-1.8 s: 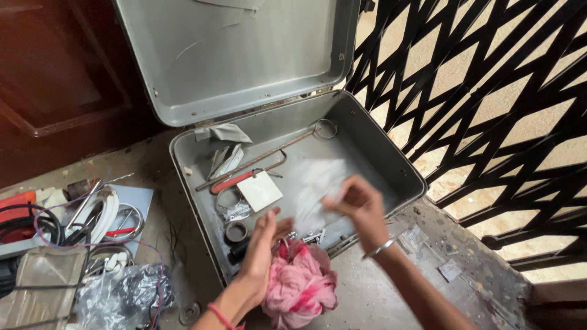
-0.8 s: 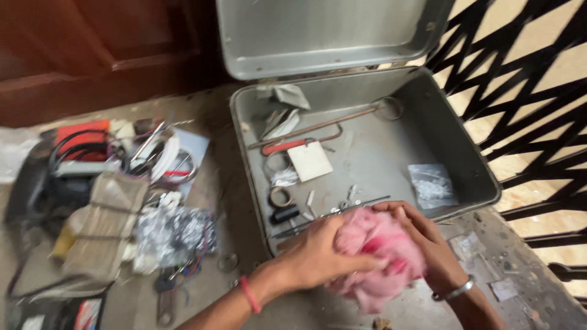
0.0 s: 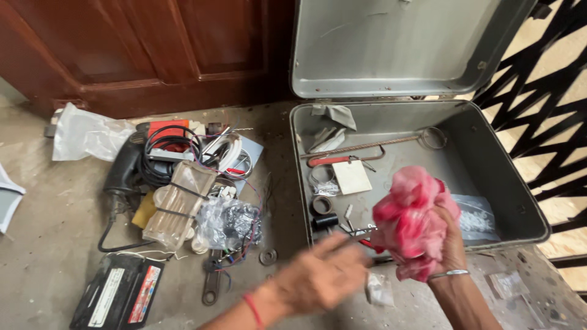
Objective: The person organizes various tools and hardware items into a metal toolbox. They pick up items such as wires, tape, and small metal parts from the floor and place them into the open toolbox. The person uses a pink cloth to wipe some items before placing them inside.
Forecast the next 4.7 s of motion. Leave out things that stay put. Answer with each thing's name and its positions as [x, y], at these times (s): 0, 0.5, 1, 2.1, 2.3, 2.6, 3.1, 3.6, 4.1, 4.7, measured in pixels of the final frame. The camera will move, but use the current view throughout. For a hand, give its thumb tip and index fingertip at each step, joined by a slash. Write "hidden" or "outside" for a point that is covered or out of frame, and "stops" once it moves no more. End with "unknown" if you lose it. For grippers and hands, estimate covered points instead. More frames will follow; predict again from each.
pink cloth: [413, 223] [387, 231] [378, 184] [386, 221] [399, 237] [468, 217] [497, 247] [477, 231] [465, 228] [399, 180]
clear plastic tool case with black bands: [180, 204] [179, 190] [299, 205] [328, 184] [337, 197] [385, 184] [450, 169] [457, 169] [440, 159] [440, 159]
left hand: [353, 283]/[362, 275] [187, 195]/[178, 191] [288, 196]/[287, 198] [328, 205]/[338, 190] [321, 194]/[332, 179] [348, 177]/[365, 167] [426, 170]/[428, 174] [442, 171]/[443, 175] [454, 193]/[446, 177] [393, 187]/[411, 185]
right hand: [433, 206]/[414, 201] [404, 208]/[389, 205] [369, 184]/[381, 169] [376, 229]/[380, 208] [401, 238]/[405, 224] [485, 213]/[495, 212] [519, 246]/[533, 243] [476, 226]/[490, 219] [474, 225]/[484, 221] [374, 215]/[390, 179]

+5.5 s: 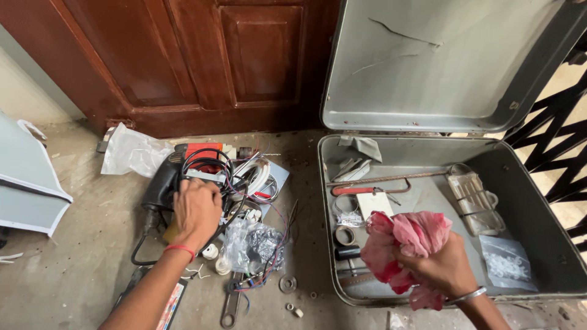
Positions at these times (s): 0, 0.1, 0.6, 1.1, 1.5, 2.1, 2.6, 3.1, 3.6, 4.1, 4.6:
pink cloth: [404, 249] [401, 251] [403, 255] [396, 255] [419, 233] [456, 237] [444, 234] [397, 263] [441, 283] [435, 271] [456, 251]
coiled black cable: [207, 174] [207, 176] [186, 155] [172, 110] [300, 188] [394, 242] [405, 223] [426, 212] [431, 231] [417, 224] [395, 236]
grey metal bar: [205, 176] [204, 178] [188, 199] [165, 228] stops
left hand: [218, 194]/[214, 190] [231, 203]/[220, 192] [194, 173]/[183, 167] [183, 145]/[178, 149] [309, 179]/[301, 173] [379, 231]/[382, 231] [394, 217]/[400, 211] [412, 229]/[413, 220] [380, 233]/[409, 236] [383, 215]/[380, 202] [381, 236]/[374, 218]
right hand: [399, 251]/[407, 237] [394, 252]/[402, 242] [397, 255]/[406, 242] [394, 256]/[398, 241] [409, 229]/[420, 209] [455, 223]/[466, 213] [422, 218]/[444, 209] [416, 226]/[397, 225] [481, 235]/[431, 239] [443, 245]/[431, 242] [449, 255]/[443, 256]

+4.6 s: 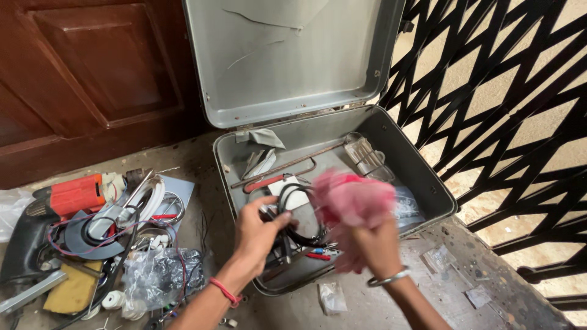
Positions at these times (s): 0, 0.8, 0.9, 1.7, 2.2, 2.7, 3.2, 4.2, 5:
pink cloth: [353, 209] [349, 232] [362, 228] [437, 246] [372, 235] [341, 249] [337, 241] [303, 242] [364, 221]
coiled black cable: [301, 213] [298, 142] [305, 149] [340, 167] stops
coiled white cable: [150, 199] [150, 199] [150, 199] [150, 199] [150, 199] [144, 192] [170, 148] [297, 181] [329, 224]
left hand: [288, 217]/[280, 201] [273, 161]/[266, 148] [284, 164]/[273, 150] [338, 176]/[311, 160] [211, 161]/[201, 143] [144, 199]/[144, 198] [158, 162]/[151, 167] [286, 200]/[283, 192] [293, 214]/[292, 213]
right hand: [347, 215]/[345, 217] [348, 218]/[362, 216] [368, 209]/[377, 211] [451, 230]/[458, 220] [379, 219]/[381, 208] [349, 228]/[349, 217] [335, 223]/[339, 205] [292, 253]/[302, 214] [349, 216]/[350, 195]

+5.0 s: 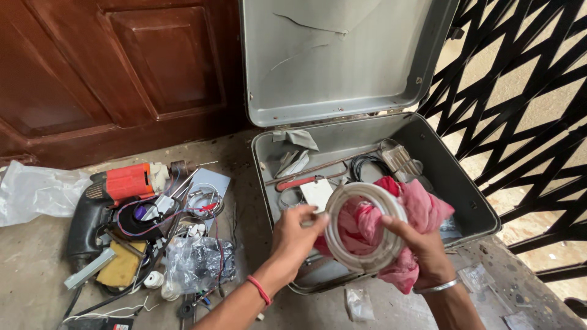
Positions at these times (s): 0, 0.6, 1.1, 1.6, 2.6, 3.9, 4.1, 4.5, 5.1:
pink cloth: [399, 227] [359, 226] [369, 211] [356, 249] [445, 262] [376, 260] [372, 264] [373, 263] [385, 276]
coiled white cable: [364, 226] [327, 223] [339, 216] [339, 200] [374, 168] [379, 169] stops
metal hose clamp: [205, 200] [205, 200] [205, 200] [205, 200] [205, 200] [205, 200] [205, 198] [249, 170] [328, 203]
left hand: [327, 213]/[325, 213] [329, 209]/[342, 214] [340, 197]/[347, 204] [307, 186]/[327, 189] [386, 184]/[388, 181] [203, 185]/[195, 178] [187, 187]/[190, 189] [243, 164]/[245, 159] [354, 236]/[364, 234]
right hand: [384, 221]/[385, 201] [348, 248]/[344, 219] [363, 207]/[372, 194] [365, 235]/[372, 222] [466, 247]/[483, 244] [375, 259]/[386, 236] [369, 260]/[381, 238] [377, 251]/[385, 229] [374, 257]/[366, 245]

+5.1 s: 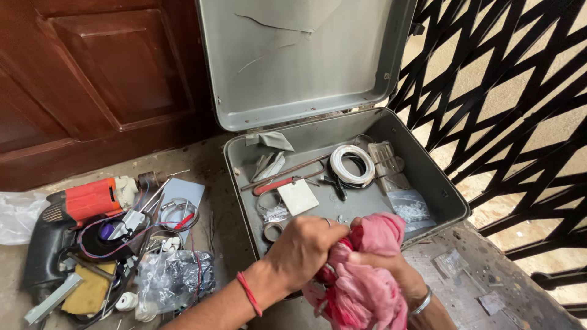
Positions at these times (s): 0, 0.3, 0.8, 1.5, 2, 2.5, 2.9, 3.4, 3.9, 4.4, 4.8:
pink cloth: [365, 273] [362, 267] [364, 278] [360, 282] [377, 247] [379, 240] [372, 247] [368, 249] stops
metal hose clamp: [305, 206] [342, 217] [350, 230] [332, 230] [341, 163] [362, 157] hidden hidden hidden hidden hidden
bunch of metal hose clamps: [177, 215] [177, 215] [177, 215] [177, 215] [177, 215] [177, 215] [177, 215] [177, 215] [183, 214] [176, 208] [177, 180]
left hand: [331, 237]/[340, 235] [322, 226]/[323, 189] [341, 233]/[342, 238] [315, 234]/[324, 230] [347, 169]/[341, 169] [353, 154]/[356, 152] [356, 162]/[348, 154] [170, 200]/[163, 198] [164, 216]/[165, 212] [159, 197]/[155, 199] [161, 180]/[159, 186]
right hand: [353, 255]/[345, 244] [377, 237]/[361, 232] [363, 267]/[358, 246] [353, 281]/[357, 245] [387, 223]/[403, 214] [376, 228]/[390, 220] [375, 228]/[391, 224] [374, 229]/[383, 230] [376, 229]/[385, 227] [375, 229]/[385, 226] [378, 227]/[386, 220]

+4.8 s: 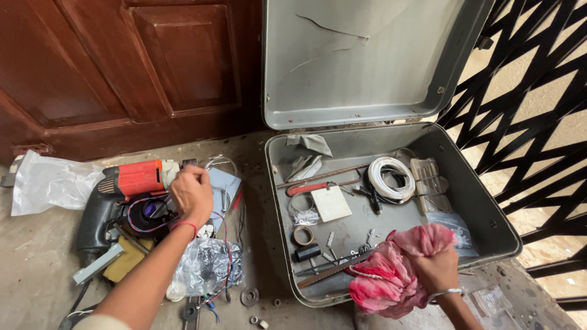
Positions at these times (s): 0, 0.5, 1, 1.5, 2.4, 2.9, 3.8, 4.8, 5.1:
pink cloth: [396, 270] [382, 275] [383, 294] [397, 294] [369, 290] [375, 302] [382, 287] [392, 271] [401, 259]
bunch of metal hose clamps: [218, 171] [365, 220] [376, 243] [375, 248] [348, 274] [372, 243] hidden [398, 171] [405, 175]
left hand: [205, 170]/[203, 175] [342, 224]/[339, 222] [355, 243]/[347, 245] [355, 255]/[358, 270] [367, 247]/[366, 266] [375, 248]/[366, 242] [355, 280]/[382, 209] [406, 177]/[392, 150] [413, 184]/[405, 161]
right hand: [410, 246]/[419, 240] [408, 237]/[397, 243] [382, 264]/[382, 250] [384, 281]/[399, 275] [373, 288]/[372, 267] [366, 297]/[369, 280] [365, 275]/[375, 251] [398, 251]/[412, 253] [396, 250]/[412, 254]

